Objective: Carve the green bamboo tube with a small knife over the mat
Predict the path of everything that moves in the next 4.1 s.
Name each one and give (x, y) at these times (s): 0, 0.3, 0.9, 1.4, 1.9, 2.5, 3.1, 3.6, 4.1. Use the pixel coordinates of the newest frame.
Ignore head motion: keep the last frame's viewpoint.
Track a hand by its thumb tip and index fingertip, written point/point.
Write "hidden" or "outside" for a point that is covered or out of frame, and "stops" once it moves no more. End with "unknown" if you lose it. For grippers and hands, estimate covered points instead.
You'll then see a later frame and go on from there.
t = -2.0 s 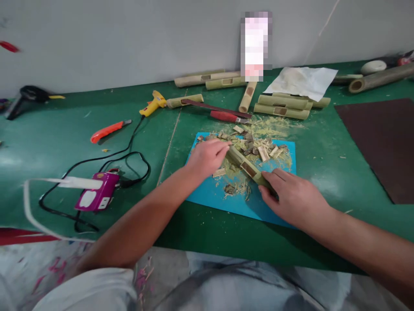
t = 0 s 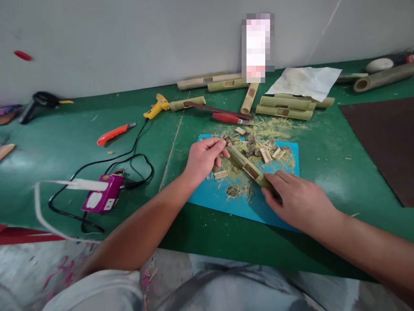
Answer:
small thin knife blade: (224, 143) (224, 144) (225, 148) (228, 148) (232, 151) (234, 151) (240, 159) (236, 153) (237, 158)
left hand: (226, 142)/(227, 150) (226, 143)/(228, 150) (228, 147)/(231, 143) (229, 153)/(233, 149) (232, 154)/(233, 154) (240, 162)/(240, 161) (240, 164)/(241, 163) (240, 165)/(242, 162) (241, 167)/(245, 162)

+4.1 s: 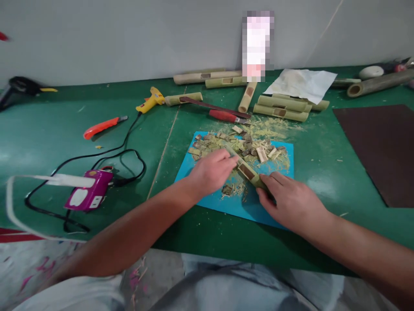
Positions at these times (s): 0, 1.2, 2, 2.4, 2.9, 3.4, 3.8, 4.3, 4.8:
green bamboo tube with a rectangular slot: (248, 173) (249, 171) (249, 173) (250, 170) (252, 168) stops
small thin knife blade: (234, 156) (231, 148) (237, 156) (233, 148) (240, 154) (242, 155) (245, 153) (243, 154) (246, 152)
left hand: (237, 166)/(241, 161) (232, 155)/(235, 151) (234, 157)/(237, 155) (235, 157)/(238, 153) (238, 166)/(244, 158) (242, 164)/(246, 158) stops

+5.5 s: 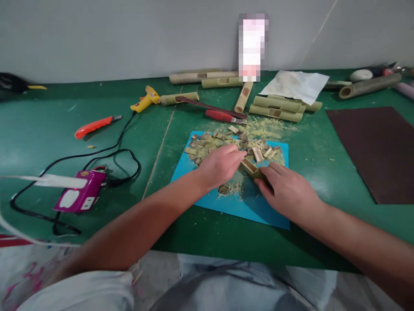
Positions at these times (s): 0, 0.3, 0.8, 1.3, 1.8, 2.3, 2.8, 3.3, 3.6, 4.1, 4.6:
small thin knife blade: (243, 152) (234, 150) (247, 160) (250, 170) (253, 174) (253, 176) (256, 175) (253, 176) (225, 155) (227, 150) (236, 156)
left hand: (242, 160)/(244, 159) (236, 150)/(239, 155) (249, 160)/(244, 167) (251, 172)/(252, 167) (252, 176)/(251, 178) (253, 178)/(250, 185) (254, 179)/(253, 183) (253, 179)/(247, 179) (234, 157)/(227, 156) (228, 153)/(233, 148) (238, 161)/(241, 154)
right hand: (259, 178)/(260, 179) (256, 179)/(260, 174) (257, 178)/(256, 160) (259, 177)/(253, 168) (260, 181)/(256, 174) (260, 179)/(255, 177) (263, 178)/(262, 181) (261, 180)/(258, 183) (257, 180)/(257, 170) (254, 184)/(257, 175) (256, 179)/(255, 169)

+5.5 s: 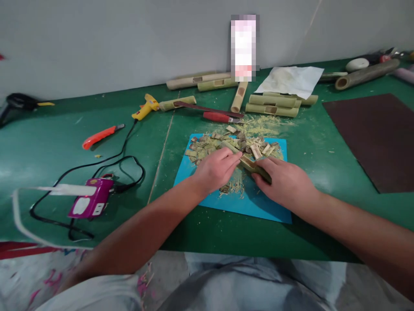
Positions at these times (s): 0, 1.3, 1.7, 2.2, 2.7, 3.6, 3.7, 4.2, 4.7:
right hand: (256, 173)/(258, 170) (253, 177)/(254, 173) (254, 177)/(255, 172) (255, 178)/(253, 174) (254, 177)/(255, 170) (253, 178)/(254, 172) (254, 178)/(254, 171) (254, 180)/(251, 170) (253, 182)/(250, 171)

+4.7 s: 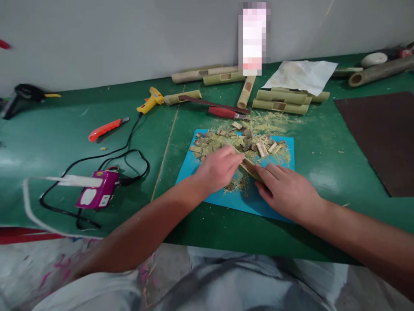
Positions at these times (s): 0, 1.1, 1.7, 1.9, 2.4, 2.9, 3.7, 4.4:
small thin knife blade: (240, 154) (233, 151) (238, 156) (225, 145) (230, 149) (233, 149) (225, 141) (225, 141)
left hand: (237, 157)/(241, 155) (238, 160)/(239, 162) (235, 157)/(237, 157) (229, 151)/(232, 151) (228, 150)/(232, 148) (231, 153)/(235, 150) (223, 146)/(228, 141) (225, 146)/(230, 142)

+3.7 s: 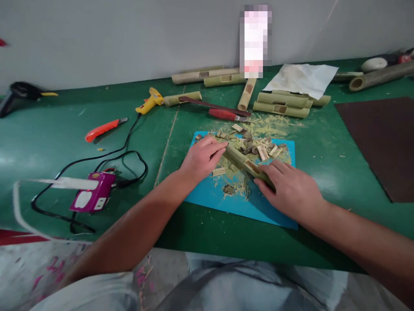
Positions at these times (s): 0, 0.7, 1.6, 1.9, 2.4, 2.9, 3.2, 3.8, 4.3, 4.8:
small thin knife blade: (225, 144) (225, 144) (227, 155) (228, 151) (225, 145) (228, 148) (236, 156) (226, 151) (224, 149) (228, 147)
left hand: (223, 149)/(228, 144) (226, 149)/(230, 145) (231, 157)/(234, 151) (226, 154)/(231, 151) (230, 155)/(234, 151) (233, 158)/(236, 154) (231, 158)/(236, 153) (229, 152)/(234, 142) (226, 151)/(233, 145) (225, 150)/(231, 145)

